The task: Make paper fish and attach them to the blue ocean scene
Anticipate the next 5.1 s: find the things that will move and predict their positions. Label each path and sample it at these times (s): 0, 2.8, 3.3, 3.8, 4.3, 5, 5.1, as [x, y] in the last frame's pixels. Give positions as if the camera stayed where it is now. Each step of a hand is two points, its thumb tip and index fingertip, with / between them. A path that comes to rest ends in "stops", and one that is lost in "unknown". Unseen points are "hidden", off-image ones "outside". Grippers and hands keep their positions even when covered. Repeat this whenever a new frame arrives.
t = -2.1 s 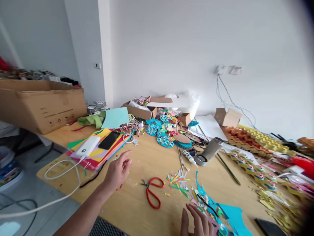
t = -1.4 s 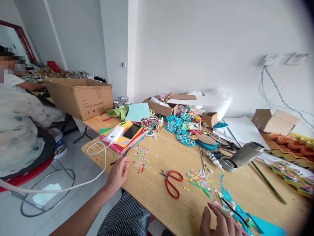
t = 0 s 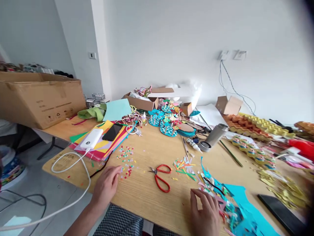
black smartphone: [112, 132] [115, 128] [114, 129] [157, 143] [216, 189] [209, 160] [207, 160]
left hand: [116, 175]/[122, 169] [119, 133]/[112, 129] [116, 134]/[107, 129] [151, 148]/[144, 141] [209, 202]/[196, 176] [179, 172]/[176, 161] [178, 171]/[176, 160]

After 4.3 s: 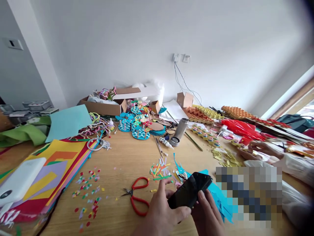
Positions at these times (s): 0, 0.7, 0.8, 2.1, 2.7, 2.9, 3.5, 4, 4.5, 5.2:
black smartphone: [190, 191] [180, 158] [178, 158] [170, 167] stops
left hand: [187, 211]/[172, 181] [153, 190]/[151, 171] [153, 189]/[150, 171] [148, 182]/[146, 169] [149, 182]/[147, 170] [149, 182]/[148, 170] [149, 183]/[149, 172] [149, 182]/[149, 172] stops
right hand: [198, 192]/[196, 179] [188, 153]/[182, 151] [186, 153]/[179, 151] [177, 158]/[165, 153] stops

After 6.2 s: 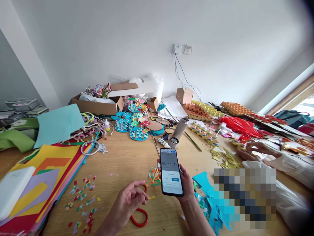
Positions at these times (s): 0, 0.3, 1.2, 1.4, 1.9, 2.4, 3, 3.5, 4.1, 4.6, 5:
black smartphone: [171, 172] [178, 168] [194, 161] [193, 160] [190, 160] [187, 160] [188, 159] [188, 159] [186, 158] [191, 161] [218, 206]
cut blue paper sheet: [215, 203] [215, 203] [215, 203] [215, 203] [215, 203] [215, 203] [215, 203] [208, 206] [197, 211] stops
right hand: [178, 164]/[164, 158] [184, 159]/[170, 155] [197, 155]/[187, 155] [195, 154]/[189, 157] [189, 154]/[189, 158] [181, 159]/[191, 148] [201, 165]/[200, 163] unknown

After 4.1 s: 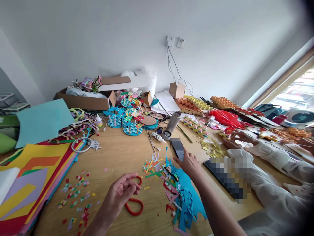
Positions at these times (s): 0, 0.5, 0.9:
black smartphone: [179, 149] [183, 152] [206, 190]
right hand: [175, 157]/[185, 149] [182, 155]/[190, 146] [202, 189]/[210, 173]

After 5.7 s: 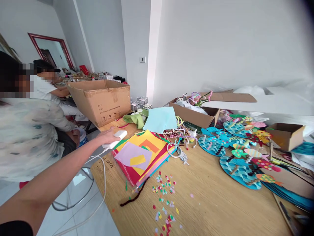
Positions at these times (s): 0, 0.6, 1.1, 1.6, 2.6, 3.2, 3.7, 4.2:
white power bank with cable: [115, 139] [112, 136] [116, 139] [106, 138] [96, 156] [110, 165] [111, 169] [111, 169]
stack of colored paper sheets: [140, 155] [140, 155] [140, 155] [140, 155] [145, 149] [143, 152] [138, 152] [138, 152]
left hand: [121, 138]/[114, 128] [117, 138]/[113, 129] [119, 143]/[117, 131] [110, 140]/[106, 129] [98, 158]/[99, 144] [113, 167]/[114, 151] unknown

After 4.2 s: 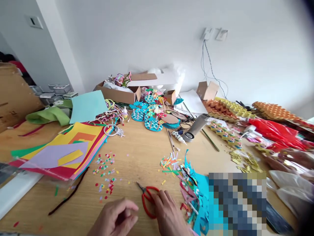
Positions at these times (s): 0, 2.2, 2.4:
right hand: [157, 206]/[148, 199] [172, 142]/[175, 141] [172, 142]/[174, 140]

